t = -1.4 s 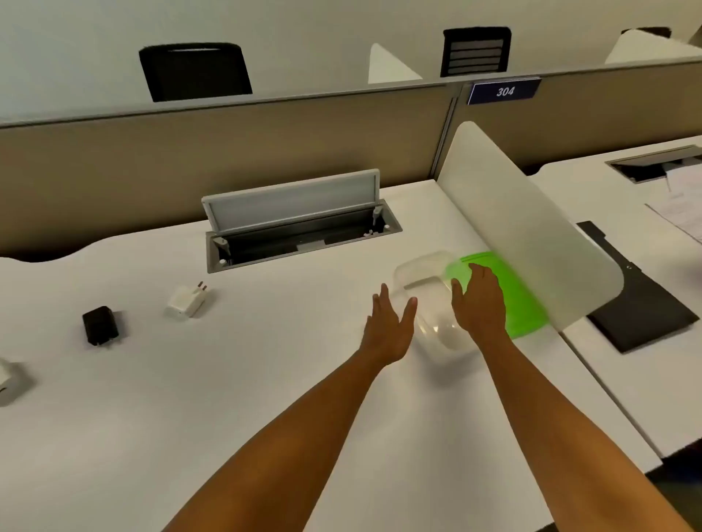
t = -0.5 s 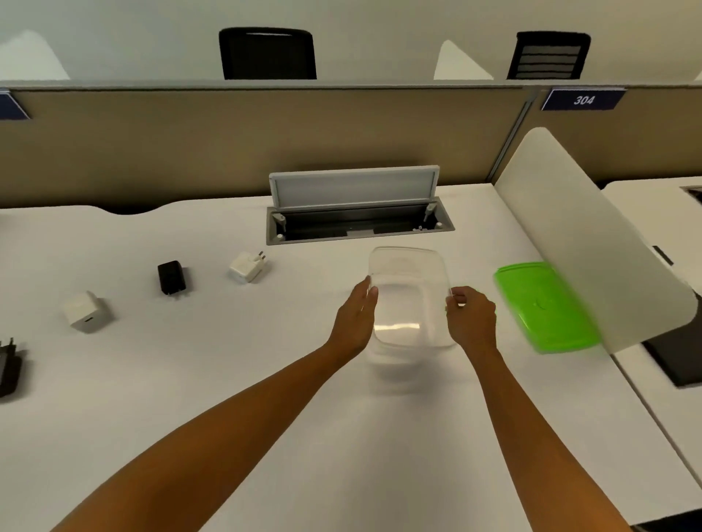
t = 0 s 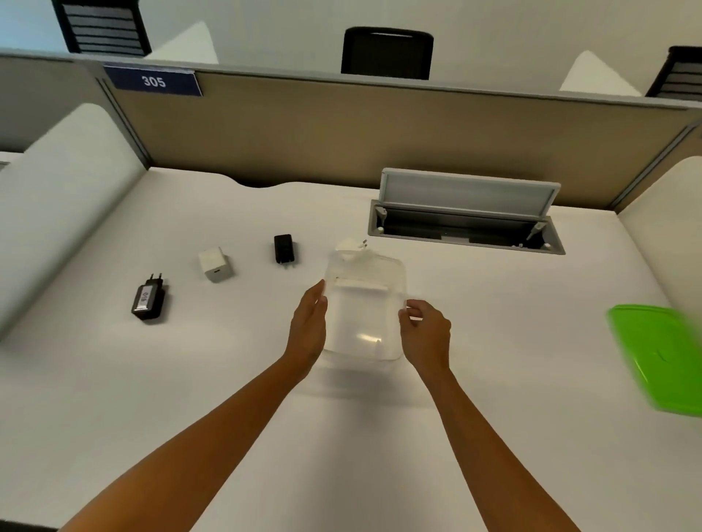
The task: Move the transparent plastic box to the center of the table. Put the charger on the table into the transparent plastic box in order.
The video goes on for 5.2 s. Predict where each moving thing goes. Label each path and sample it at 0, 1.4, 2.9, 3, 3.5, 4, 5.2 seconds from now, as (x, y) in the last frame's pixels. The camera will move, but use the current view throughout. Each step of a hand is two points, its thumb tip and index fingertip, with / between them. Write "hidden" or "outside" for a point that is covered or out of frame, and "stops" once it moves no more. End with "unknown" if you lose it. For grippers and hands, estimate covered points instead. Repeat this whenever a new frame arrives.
transparent plastic box: (364, 306) (314, 311) stops
white charger with round pins: (351, 248) (348, 250) (299, 338) (303, 341) (314, 352) stops
small black charger: (284, 249) (284, 249) (284, 249) (284, 249) (284, 249) (284, 249) (301, 264)
left hand: (323, 295)/(325, 282) (253, 342)/(250, 320) (310, 372)/(279, 317) (311, 366)/(283, 316) (307, 360)/(283, 317) (235, 332)/(215, 318) (239, 334)/(216, 318)
right hand: (406, 310)/(410, 302) (350, 261)/(358, 237) (298, 356)/(298, 328) (302, 359)/(298, 327) (316, 350)/(309, 335) (305, 248)/(308, 247) (301, 281)/(306, 260)

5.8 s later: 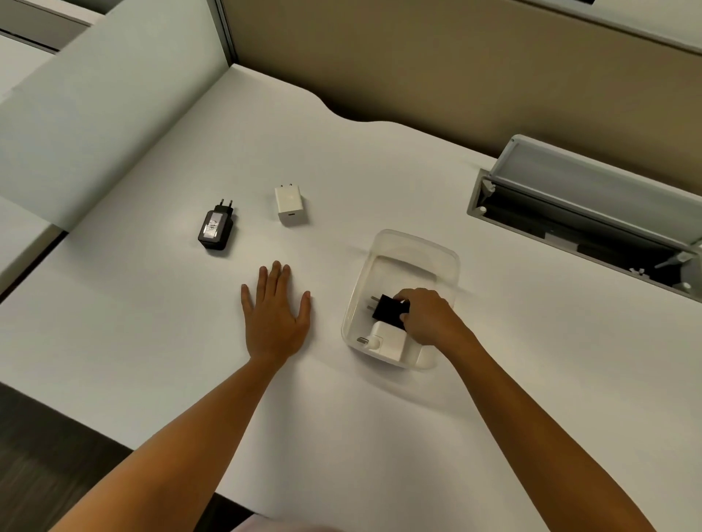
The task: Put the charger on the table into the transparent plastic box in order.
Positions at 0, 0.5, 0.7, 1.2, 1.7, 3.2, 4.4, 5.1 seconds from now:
white rectangular charger: (288, 203) (288, 203) (288, 203) (286, 196) (331, 202) (400, 288) stops
black charger with white label: (215, 226) (215, 226) (215, 226) (215, 226) (215, 226) (215, 226) (227, 221) (402, 250)
left hand: (303, 295)/(282, 269) (301, 294)/(282, 267) (300, 292)/(282, 266) (300, 292)/(283, 267) (301, 293)/(284, 267) (298, 294)/(283, 269) (210, 291)/(190, 272) (327, 288)/(310, 257)
right hand: (404, 316)/(395, 298) (393, 255)/(383, 248) (350, 208)/(345, 206) (270, 210)/(303, 188) (338, 213)/(336, 215) (402, 254)/(399, 247) (215, 234)/(243, 222) (400, 265)/(411, 244)

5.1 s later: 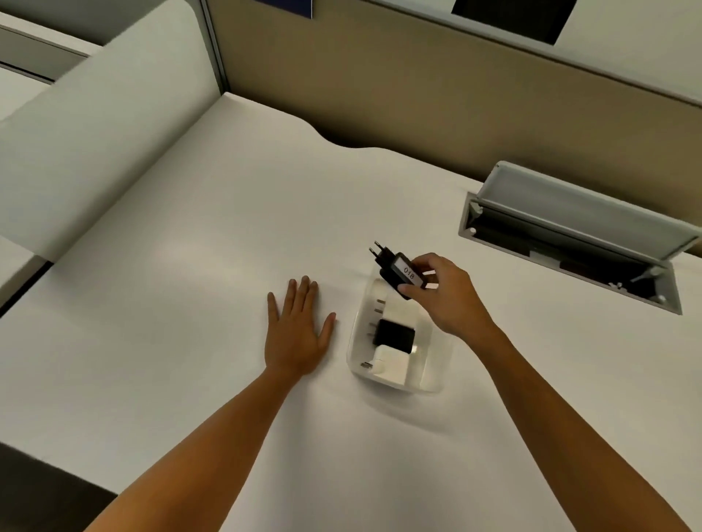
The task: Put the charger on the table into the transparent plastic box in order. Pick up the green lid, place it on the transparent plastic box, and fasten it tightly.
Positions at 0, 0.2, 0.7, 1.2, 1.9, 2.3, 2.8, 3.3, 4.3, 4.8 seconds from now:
green plastic lid: hidden hidden hidden outside outside outside outside (685, 438) (441, 301) (393, 309)
black charger with white label: (401, 273) (410, 284) (399, 288) (407, 290) (418, 294) (418, 294) (418, 294) (418, 294) hidden hidden
left hand: (327, 313)/(308, 282) (327, 312)/(310, 282) (327, 310)/(312, 282) (326, 312)/(311, 284) (422, 281)/(430, 271) (542, 348)/(550, 343) (534, 369)/(544, 367) (516, 367)/(527, 365) (427, 318)/(425, 300) (368, 314)/(361, 296)
right hand: (402, 289)/(411, 267) (418, 297)/(420, 273) (419, 295)/(412, 279) (442, 300)/(434, 287) (556, 397)/(549, 383) (661, 436)/(660, 418) (693, 440)/outside (694, 443)/outside (539, 334)/(536, 312) (448, 321)/(460, 305)

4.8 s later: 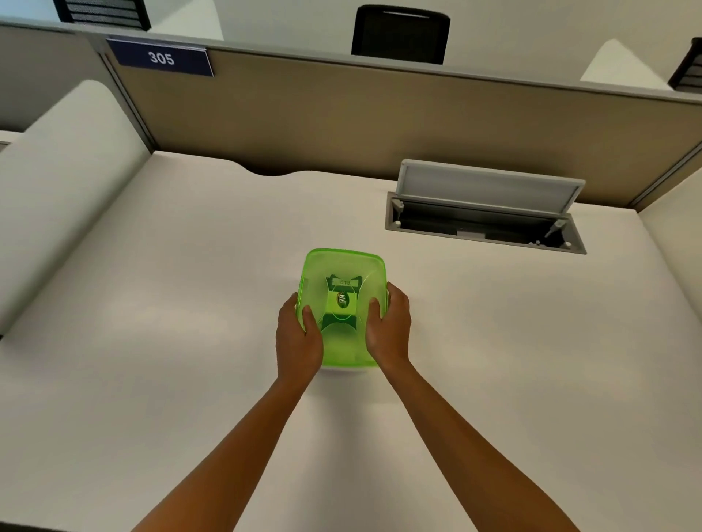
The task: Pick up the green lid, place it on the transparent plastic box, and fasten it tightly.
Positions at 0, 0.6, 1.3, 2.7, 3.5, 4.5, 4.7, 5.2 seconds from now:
transparent plastic box: (342, 318) (342, 318) (342, 318) (369, 316) (378, 322) stops
green plastic lid: (342, 307) (344, 313) (343, 319) (368, 312) (374, 323) stops
left hand: (303, 308)/(298, 295) (297, 295)/(297, 325) (314, 241)/(309, 267) (303, 300)/(308, 329) (335, 263)/(324, 293) (340, 295)/(327, 281) (363, 302)/(344, 273) (360, 300)/(350, 279)
right hand: (375, 299)/(386, 283) (375, 296)/(384, 288) (377, 242)/(376, 264) (434, 279)/(428, 295) (429, 278)/(438, 305) (425, 306)/(435, 294) (406, 311)/(425, 281) (396, 311)/(415, 283)

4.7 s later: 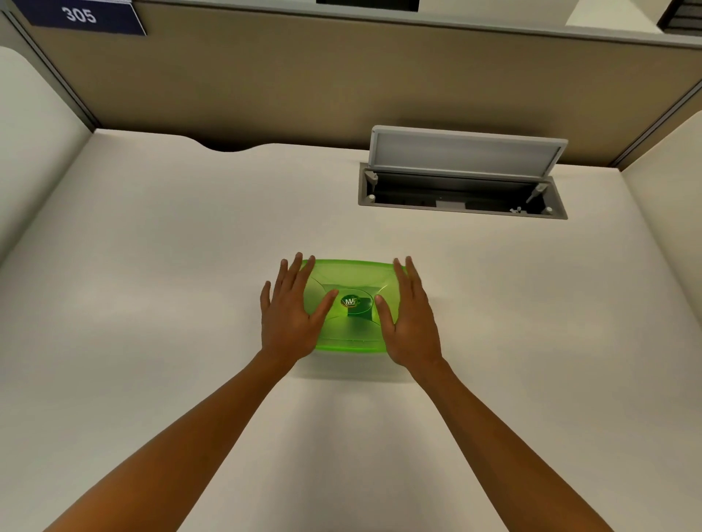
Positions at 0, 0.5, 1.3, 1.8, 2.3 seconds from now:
transparent plastic box: (350, 312) (350, 312) (363, 252) (367, 221) (367, 222)
green plastic lid: (350, 305) (351, 304) (363, 245) (367, 217) (367, 217)
left hand: (331, 289)/(311, 259) (328, 287)/(317, 264) (304, 225)/(317, 226) (312, 198)/(324, 205) (313, 197)/(321, 205)
right hand: (377, 296)/(397, 262) (367, 297)/(387, 264) (426, 230)/(410, 232) (424, 207)/(412, 210) (423, 206)/(411, 214)

